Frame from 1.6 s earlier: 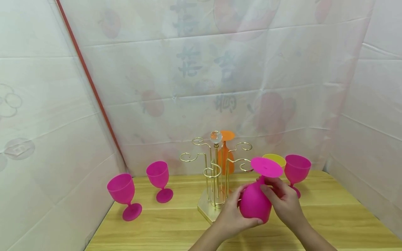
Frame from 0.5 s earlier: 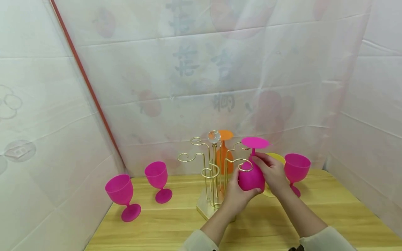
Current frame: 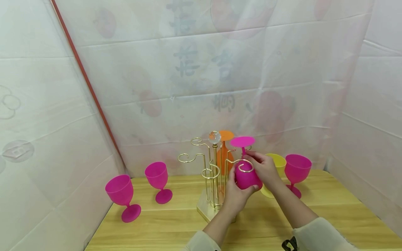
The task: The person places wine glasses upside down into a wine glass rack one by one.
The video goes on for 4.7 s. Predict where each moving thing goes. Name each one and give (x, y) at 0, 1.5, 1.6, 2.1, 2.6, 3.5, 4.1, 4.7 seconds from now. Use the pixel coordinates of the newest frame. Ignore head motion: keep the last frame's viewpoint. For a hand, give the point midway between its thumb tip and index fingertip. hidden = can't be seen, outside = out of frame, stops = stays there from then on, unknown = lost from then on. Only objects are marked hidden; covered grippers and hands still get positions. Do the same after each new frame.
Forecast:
left hand: (252, 174) (251, 172) (251, 172) (250, 174) (246, 177) (250, 182) (251, 183) (251, 187)

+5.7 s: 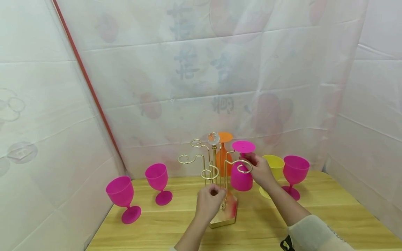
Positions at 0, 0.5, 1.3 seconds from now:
left hand: (227, 196) (202, 170) (208, 160)

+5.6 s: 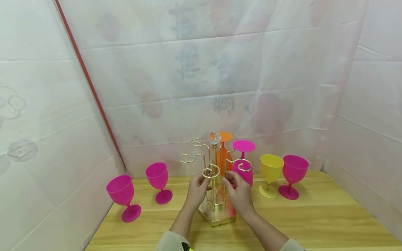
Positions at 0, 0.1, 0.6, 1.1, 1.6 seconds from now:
left hand: (214, 172) (214, 172) (212, 175) (211, 177) (216, 181)

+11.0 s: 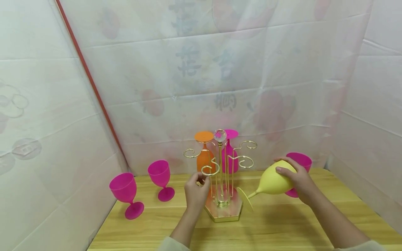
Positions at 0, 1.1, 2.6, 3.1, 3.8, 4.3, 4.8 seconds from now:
yellow plastic wine glass: (269, 183) (258, 190) (249, 194) (248, 196) (250, 199) (249, 197) (253, 192)
left hand: (211, 180) (254, 197) (250, 183) (249, 184) (254, 187) (254, 188) (256, 197)
right hand: (280, 166) (272, 173) (256, 186) (260, 178) (252, 182) (255, 179) (259, 175)

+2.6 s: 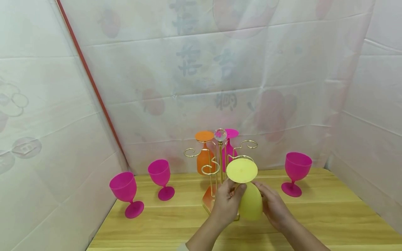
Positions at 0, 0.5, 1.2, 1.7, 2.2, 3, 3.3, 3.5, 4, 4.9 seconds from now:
yellow plastic wine glass: (249, 193) (248, 195) (250, 199) (249, 197) (253, 191) (255, 189) (260, 184) (262, 180) (256, 172) (249, 166)
left hand: (250, 183) (250, 184) (254, 186) (254, 188) (257, 196) (259, 197) (264, 193) (266, 187) (262, 178) (254, 173)
right hand: (256, 186) (260, 178) (252, 181) (255, 179) (259, 174) (261, 178) (267, 176) (269, 170) (261, 159) (250, 153)

